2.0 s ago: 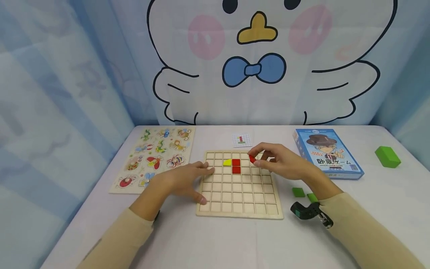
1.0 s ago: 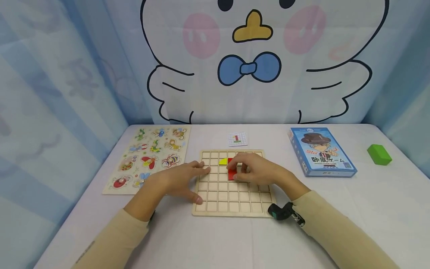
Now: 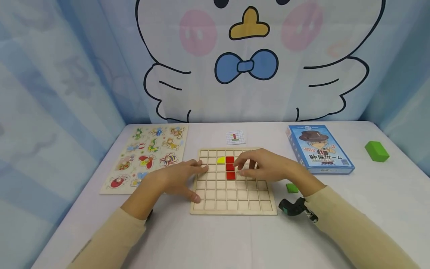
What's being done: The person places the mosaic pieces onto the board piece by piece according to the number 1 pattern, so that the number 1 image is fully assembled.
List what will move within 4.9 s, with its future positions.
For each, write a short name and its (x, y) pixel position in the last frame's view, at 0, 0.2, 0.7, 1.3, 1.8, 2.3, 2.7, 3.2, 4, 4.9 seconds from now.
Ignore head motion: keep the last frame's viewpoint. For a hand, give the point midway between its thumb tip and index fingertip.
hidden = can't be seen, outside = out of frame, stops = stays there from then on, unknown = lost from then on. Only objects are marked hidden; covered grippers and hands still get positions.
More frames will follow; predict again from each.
green square mosaic tile: (307, 193) (307, 193) (307, 193) (307, 193) (307, 193) (307, 193) (307, 193) (308, 194) (301, 178) (269, 167)
right hand: (238, 170) (247, 169) (266, 170) (283, 175) (295, 183) (303, 189) (304, 192) (303, 193) (299, 177) (268, 168)

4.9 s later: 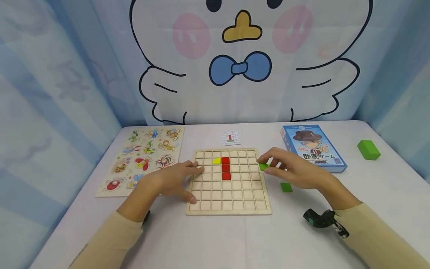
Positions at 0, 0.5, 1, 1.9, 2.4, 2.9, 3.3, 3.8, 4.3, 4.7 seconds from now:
green square mosaic tile: (263, 167) (244, 169) (231, 172) (217, 180) (216, 185) stops
right hand: (262, 168) (243, 169) (230, 172) (215, 181) (215, 184) (226, 177) (238, 174) (248, 175) (267, 174) (276, 177)

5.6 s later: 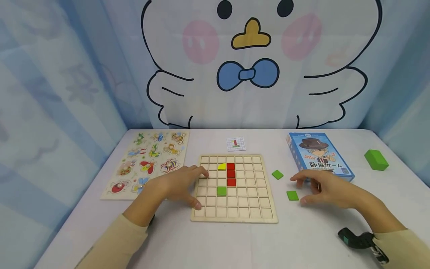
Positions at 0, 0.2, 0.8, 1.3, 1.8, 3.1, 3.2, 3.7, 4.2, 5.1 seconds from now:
green square mosaic tile: (292, 196) (292, 196) (292, 196) (293, 197) (289, 188) (259, 169) (256, 170) (244, 172) (235, 181) (233, 191)
right hand: (295, 191) (296, 193) (293, 194) (293, 196) (288, 186) (260, 170) (256, 171) (245, 172) (235, 180) (234, 189)

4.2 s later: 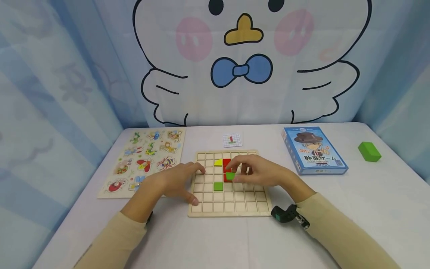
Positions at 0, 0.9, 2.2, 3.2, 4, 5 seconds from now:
green square mosaic tile: (230, 176) (229, 186) stops
green square mosaic tile: (273, 169) (273, 169) (273, 169) (274, 171) (274, 169) (258, 169)
right hand: (231, 176) (230, 185) (266, 165) (275, 172) (274, 169) (260, 169)

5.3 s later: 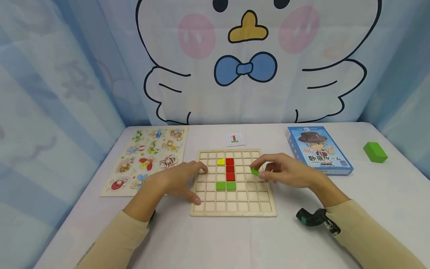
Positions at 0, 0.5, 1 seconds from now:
green square mosaic tile: (255, 172) (244, 178) (241, 182)
right hand: (256, 172) (245, 177) (241, 182)

